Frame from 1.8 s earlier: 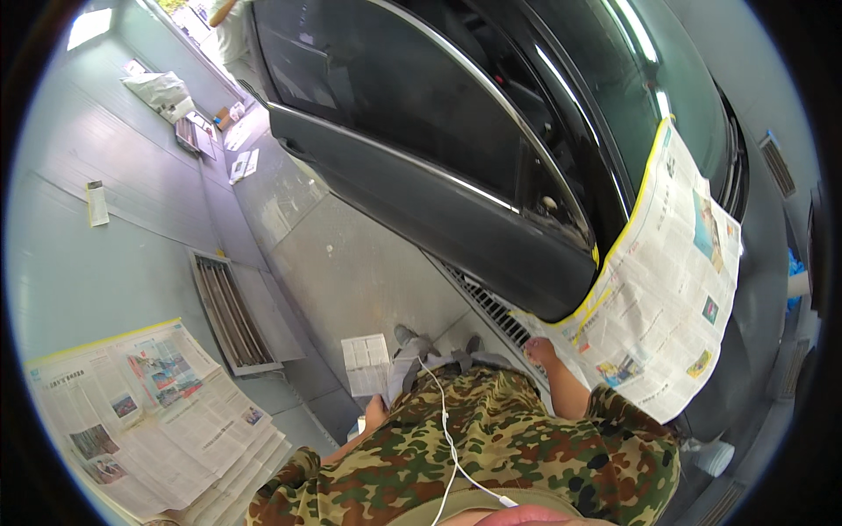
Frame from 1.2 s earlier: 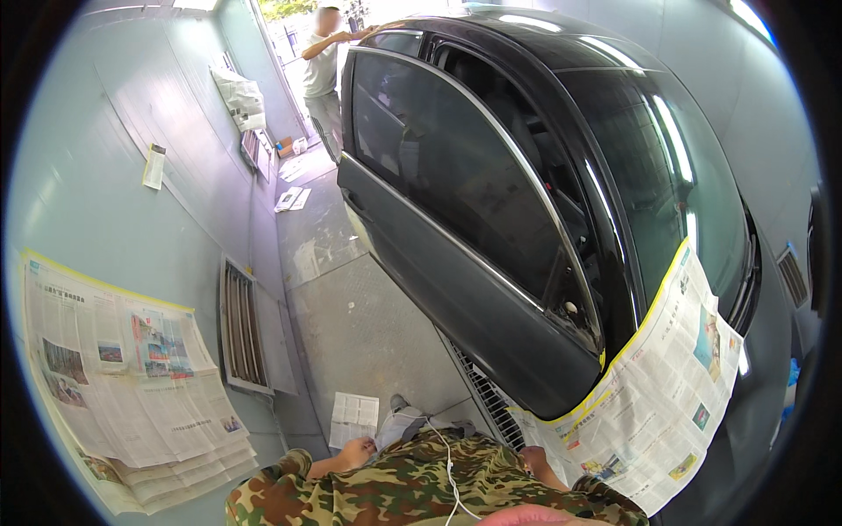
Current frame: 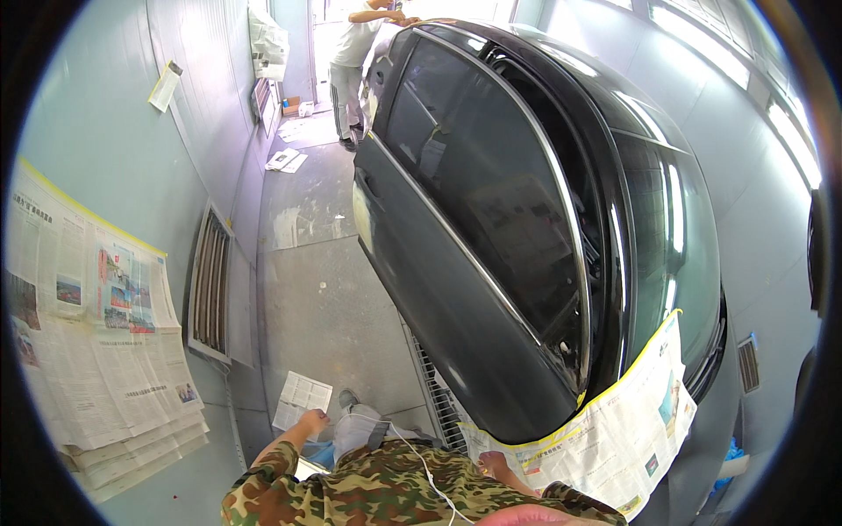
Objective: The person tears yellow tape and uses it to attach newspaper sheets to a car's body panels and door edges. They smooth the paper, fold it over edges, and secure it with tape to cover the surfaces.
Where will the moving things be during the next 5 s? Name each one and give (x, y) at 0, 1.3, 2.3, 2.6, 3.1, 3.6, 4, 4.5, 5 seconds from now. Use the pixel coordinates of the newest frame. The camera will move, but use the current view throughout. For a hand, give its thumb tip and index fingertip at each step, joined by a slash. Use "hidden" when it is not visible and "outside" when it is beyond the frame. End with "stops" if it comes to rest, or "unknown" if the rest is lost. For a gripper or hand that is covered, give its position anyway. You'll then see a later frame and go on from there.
left hand: (330, 419)/(326, 420) (297, 415)/(294, 413) (291, 357)/(290, 361) (288, 358)/(286, 361) (283, 358)/(280, 363) (280, 357)/(278, 362) (284, 352)/(282, 356) (297, 336)/(295, 338) (312, 341)/(309, 342)
right hand: (479, 456)/(478, 461) (434, 388)/(435, 388) (368, 474)/(362, 479) (362, 471)/(355, 476) (361, 468)/(354, 475) (358, 468)/(349, 476) (358, 465)/(347, 473) (353, 478)/(344, 487) (407, 486)/(405, 486)

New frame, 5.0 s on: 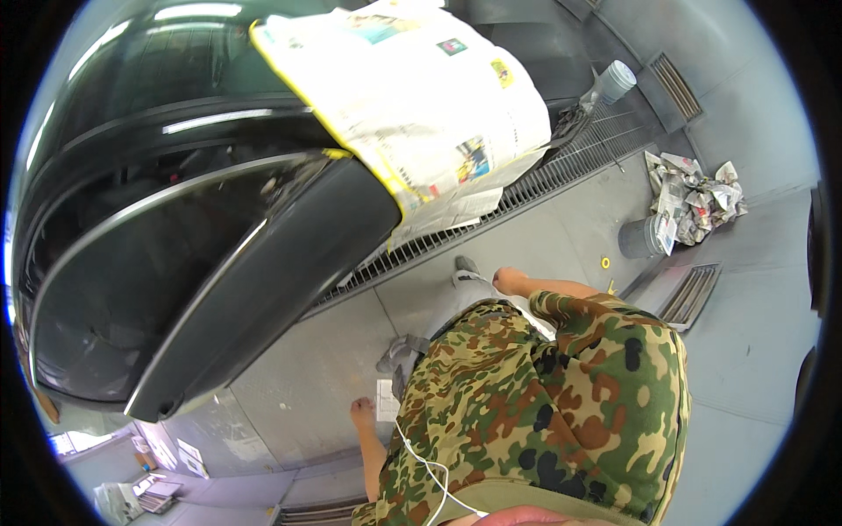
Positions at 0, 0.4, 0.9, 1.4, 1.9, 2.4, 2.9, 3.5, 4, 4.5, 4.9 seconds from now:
left hand: (364, 397)/(367, 399) (365, 257)/(345, 238) (400, 115)/(386, 89) (398, 66)/(380, 47) (413, 49)/(399, 25) (635, 120)/(637, 91) (691, 132)/(683, 129) (488, 307)/(485, 303) (508, 379)/(509, 383) (521, 377)/(523, 377) (501, 378)/(505, 375)
right hand: (494, 284)/(494, 284) (519, 256)/(518, 261) (521, 306)/(519, 311) (525, 327)/(522, 331) (528, 341)/(529, 345) (538, 216)/(536, 223) (541, 206)/(539, 209) (541, 227)/(540, 229) (536, 237)/(539, 235) (486, 262)/(485, 260) (448, 235)/(452, 233)

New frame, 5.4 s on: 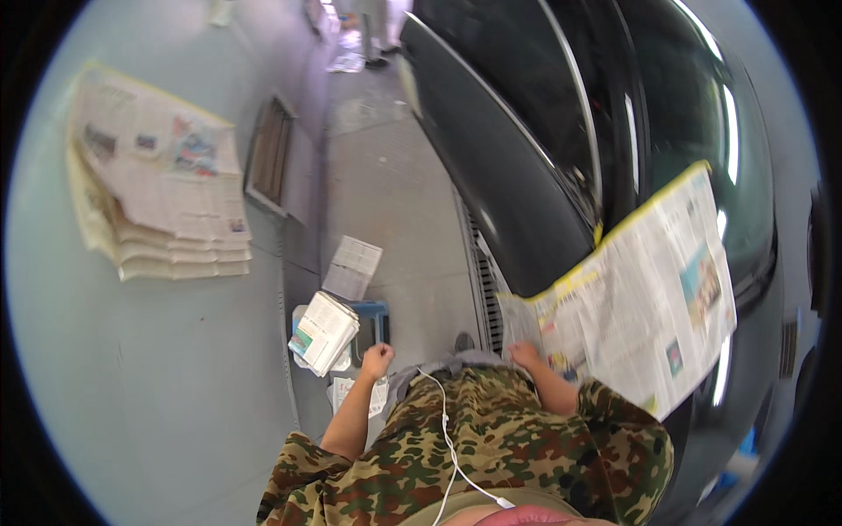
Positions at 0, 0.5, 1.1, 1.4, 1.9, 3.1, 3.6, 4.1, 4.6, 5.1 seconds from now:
small yellow tape roll: hidden hidden (475, 316) (430, 307) (348, 336) (313, 357) stops
left hand: (390, 351)/(390, 352) (376, 395)/(378, 402) (423, 327)/(420, 330) (446, 308)/(441, 299) (361, 337)/(352, 339) (369, 295)/(366, 306) (380, 345)/(383, 357) (371, 352)/(376, 364) (384, 327)/(382, 342) (390, 283)/(377, 288)
right hand: (506, 347)/(509, 354) (507, 329)/(506, 335) (472, 307)/(474, 307) (436, 294)/(437, 298) (442, 299)/(446, 300) (485, 309)/(488, 312) (512, 284)/(516, 294) (470, 263)/(478, 265) (495, 270)/(501, 277) (465, 259)/(470, 261)

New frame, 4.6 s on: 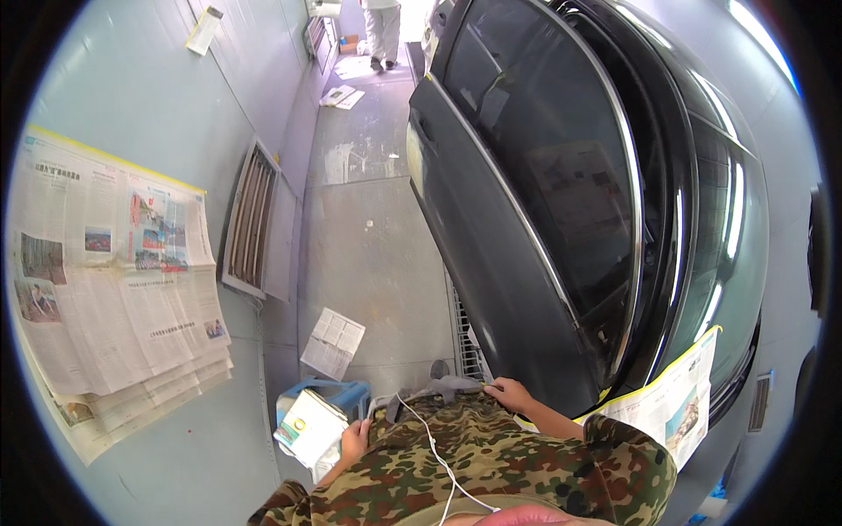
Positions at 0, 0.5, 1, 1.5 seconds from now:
left hand: (367, 420)/(363, 431) (378, 389)/(365, 390) (324, 268)/(323, 273) (290, 210)/(285, 218)
right hand: (483, 388)/(488, 393) (454, 376)/(460, 375) (394, 252)/(406, 261) (374, 166)/(387, 172)

